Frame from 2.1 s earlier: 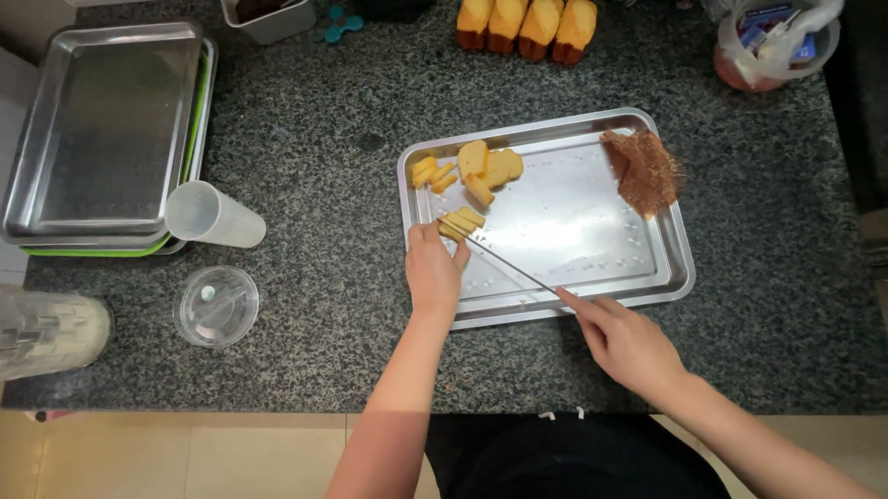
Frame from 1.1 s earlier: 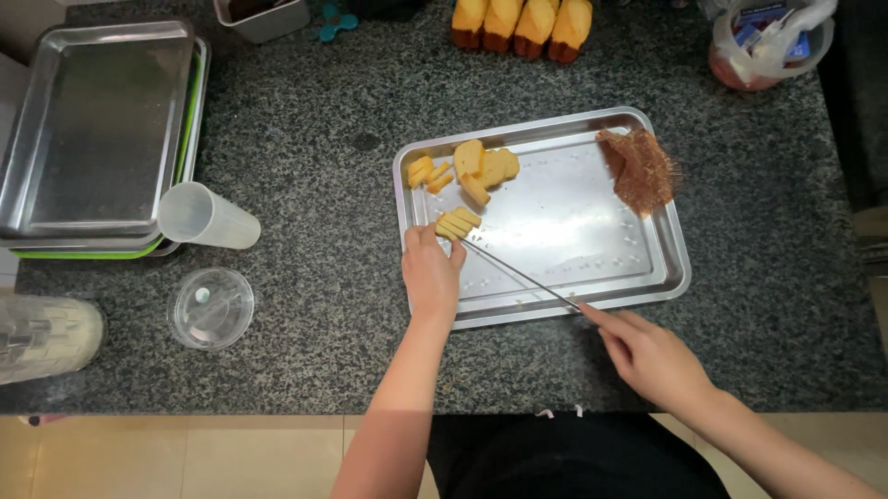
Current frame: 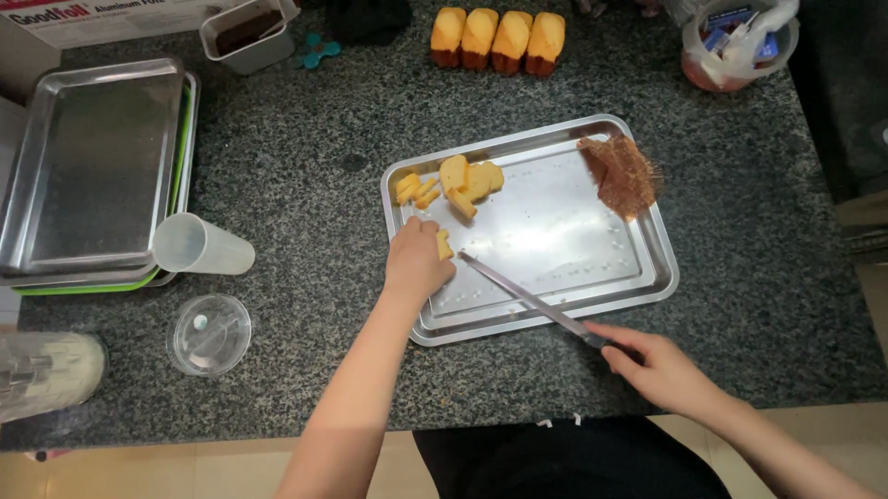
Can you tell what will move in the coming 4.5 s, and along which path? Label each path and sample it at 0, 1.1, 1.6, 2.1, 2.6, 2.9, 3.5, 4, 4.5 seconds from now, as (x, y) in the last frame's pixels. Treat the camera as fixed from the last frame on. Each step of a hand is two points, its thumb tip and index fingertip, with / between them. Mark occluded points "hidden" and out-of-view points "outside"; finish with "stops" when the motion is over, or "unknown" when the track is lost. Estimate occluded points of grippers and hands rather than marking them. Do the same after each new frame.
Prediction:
long serrated knife: (551, 312) (564, 289) (558, 281) (559, 281) (528, 282) (528, 280) (514, 270) (556, 291) (566, 221)
bunch of yellow cake strips: (443, 244) (403, 176) stops
yellow cake slice: (461, 205) (470, 210) (444, 221) (455, 238) stops
left hand: (447, 265)/(436, 231) (463, 220)/(473, 188) (432, 248)/(427, 216) (465, 271)/(432, 226) (470, 257)/(438, 222) (465, 254)/(441, 226) (470, 255)/(441, 229) (468, 251)/(441, 226) (455, 288)/(419, 261)
right hand: (607, 353)/(585, 325) (614, 340)/(599, 311) (608, 336)/(593, 305) (609, 334)/(591, 302) (578, 331)/(561, 306) (580, 328)/(561, 302) (568, 315)/(545, 288) (617, 344)/(592, 305) (612, 286)/(611, 271)

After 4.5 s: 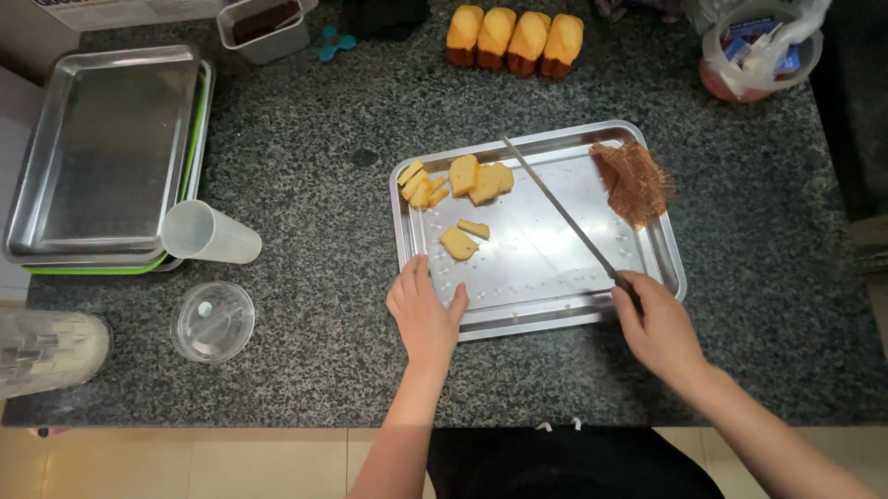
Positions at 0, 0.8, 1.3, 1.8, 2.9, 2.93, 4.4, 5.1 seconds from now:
long serrated knife: (574, 226) (532, 269) (512, 282) (513, 285) (528, 295) (532, 296) (493, 280) (497, 281)
steel tray with dimpled base: (536, 231) (519, 260) stops
yellow cake slice: (459, 243) (446, 235) (434, 243) stops
left hand: (459, 287)/(424, 259) (453, 252)/(437, 217) (453, 256)/(423, 235) (446, 254)/(420, 234) (446, 254)/(421, 235) (446, 255)/(421, 235) (442, 261)/(417, 241) (440, 260)/(416, 240)
right hand: (617, 294)/(617, 278) (571, 327)/(564, 291) (564, 327)/(541, 288) (566, 331)/(540, 294) (584, 340)/(555, 305) (588, 341)/(558, 306) (545, 325)/(516, 298) (551, 328)/(525, 300)

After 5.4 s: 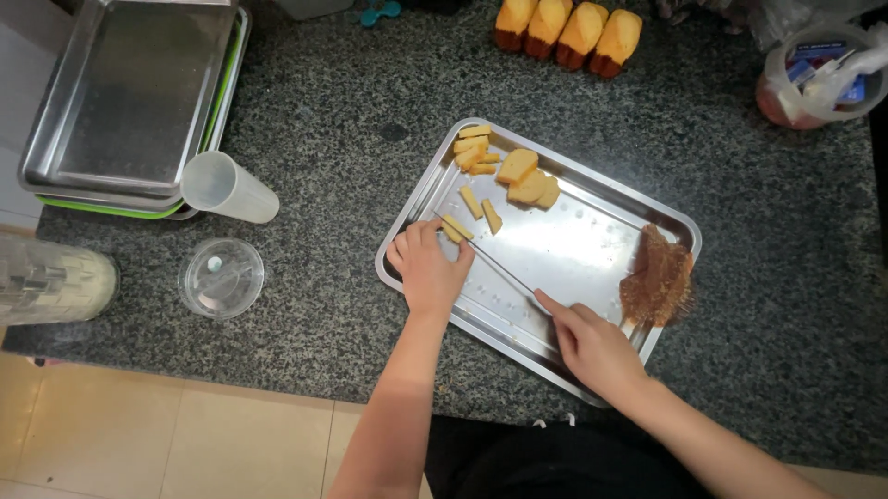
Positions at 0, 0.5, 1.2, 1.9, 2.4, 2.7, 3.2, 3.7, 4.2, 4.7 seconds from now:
long serrated knife: (513, 277) (513, 274) (584, 285) (544, 275) (538, 272) (566, 288) (570, 281) (539, 275) (533, 292) (525, 292)
yellow cake slice: (455, 229) (455, 227) (476, 220) (468, 193) (467, 178) (457, 189) stops
yellow cake slice: (518, 166) (518, 166) (518, 166) (518, 166) (518, 166) (527, 168) (503, 148) (459, 235) stops
left hand: (461, 248)/(439, 226) (459, 246)/(439, 225) (463, 245)/(433, 218) (481, 203)/(449, 166) (472, 197)/(468, 138) (513, 167)/(536, 147) (497, 178)/(518, 126) (476, 250)/(436, 210) (470, 252)/(444, 225) (467, 255)/(444, 227)
right hand: (559, 327)/(537, 297) (559, 327)/(535, 295) (631, 350)/(612, 307) (586, 318)/(566, 285) (587, 317)/(564, 287) (626, 337)/(601, 307) (626, 336)/(603, 302) (584, 323)/(568, 289) (579, 346)/(560, 303) (577, 352)/(553, 309)

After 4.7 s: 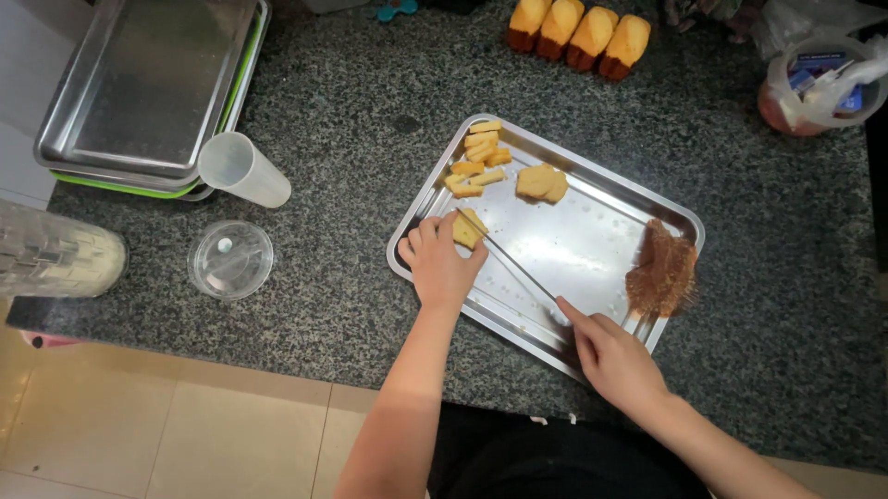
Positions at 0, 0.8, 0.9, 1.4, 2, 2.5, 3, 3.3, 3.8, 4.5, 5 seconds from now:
long serrated knife: (533, 280) (522, 270) (531, 277) (549, 279) (527, 279) (534, 285) (551, 291) (546, 287) (530, 275) (532, 275) (513, 264)
left hand: (476, 244)/(455, 216) (476, 246)/(452, 216) (476, 246)/(453, 216) (474, 243)/(441, 217) (467, 250)/(444, 218) (466, 248)/(444, 218) (468, 243)/(444, 216) (470, 250)/(441, 221) (465, 252)/(441, 219) (449, 237)/(441, 225) (449, 235)/(443, 225)
right hand: (582, 340)/(560, 297) (568, 325)/(545, 293) (578, 332)/(556, 301) (600, 340)/(581, 298) (578, 335)/(554, 301) (584, 338)/(561, 307) (605, 347)/(581, 306) (598, 344)/(578, 303) (584, 329)/(561, 299) (587, 327)/(561, 297) (567, 313)/(542, 282)

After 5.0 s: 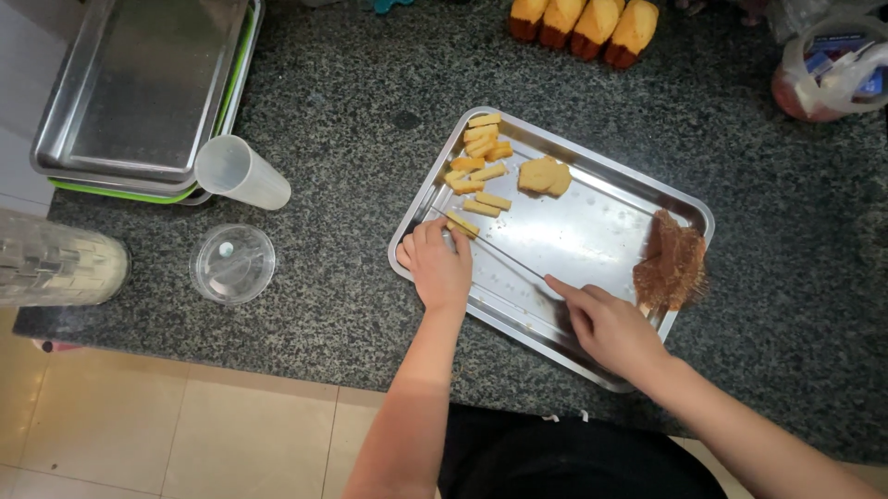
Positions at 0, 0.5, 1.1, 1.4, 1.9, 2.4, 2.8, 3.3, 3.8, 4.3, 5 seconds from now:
long serrated knife: (519, 263) (524, 267) (551, 283) (580, 282) (596, 285) (580, 291) (589, 256) (638, 232) (584, 269) (548, 282) (543, 279)
yellow cake slice: (462, 225) (465, 224) (468, 225) (469, 226) (492, 213) (491, 209) (483, 149) stops
yellow cake slice: (537, 175) (537, 175) (537, 175) (537, 175) (537, 175) (537, 175) (537, 175) (550, 175) (457, 236) (452, 246) (464, 231)
left hand: (453, 234)/(445, 224) (456, 235)/(449, 225) (458, 234)/(451, 224) (458, 229)/(451, 219) (460, 237)/(490, 195) (480, 229)/(491, 192) (494, 165)/(488, 123) (532, 192)/(562, 145) (476, 237)/(441, 231) (458, 268)/(441, 231) (474, 249)/(450, 218)
right hand: (575, 313)/(549, 281) (579, 315)/(553, 286) (604, 333)/(577, 302) (640, 344)/(616, 303) (652, 337)/(631, 305) (631, 334)/(607, 306) (629, 311)/(614, 279) (662, 300)/(661, 265) (619, 319)/(605, 285) (599, 333)/(577, 298) (596, 334)/(573, 302)

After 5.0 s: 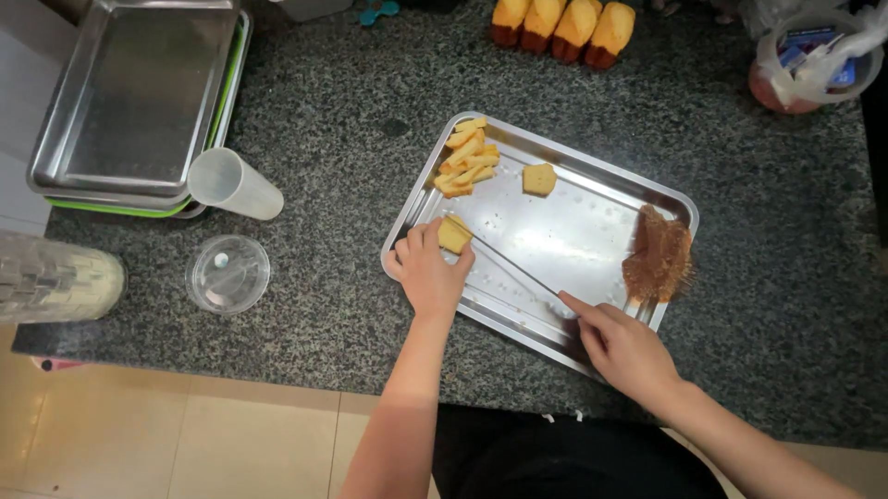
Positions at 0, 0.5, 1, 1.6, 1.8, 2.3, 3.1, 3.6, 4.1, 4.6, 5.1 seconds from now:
long serrated knife: (531, 277) (516, 270) (523, 276) (555, 293) (534, 283) (520, 283) (522, 284) (536, 285) (519, 287) (494, 271) (508, 282)
left hand: (464, 251)/(439, 222) (462, 251)/(439, 224) (462, 249)/(439, 224) (462, 243)/(429, 217) (460, 250)/(427, 226) stops
right hand: (585, 329)/(562, 298) (568, 322)/(544, 294) (577, 328)/(553, 298) (611, 347)/(585, 309) (590, 336)/(566, 299) (574, 332)/(547, 296) (575, 333)/(550, 303) (589, 340)/(567, 300) (572, 336)/(546, 300) (547, 322)/(521, 290) (558, 331)/(534, 301)

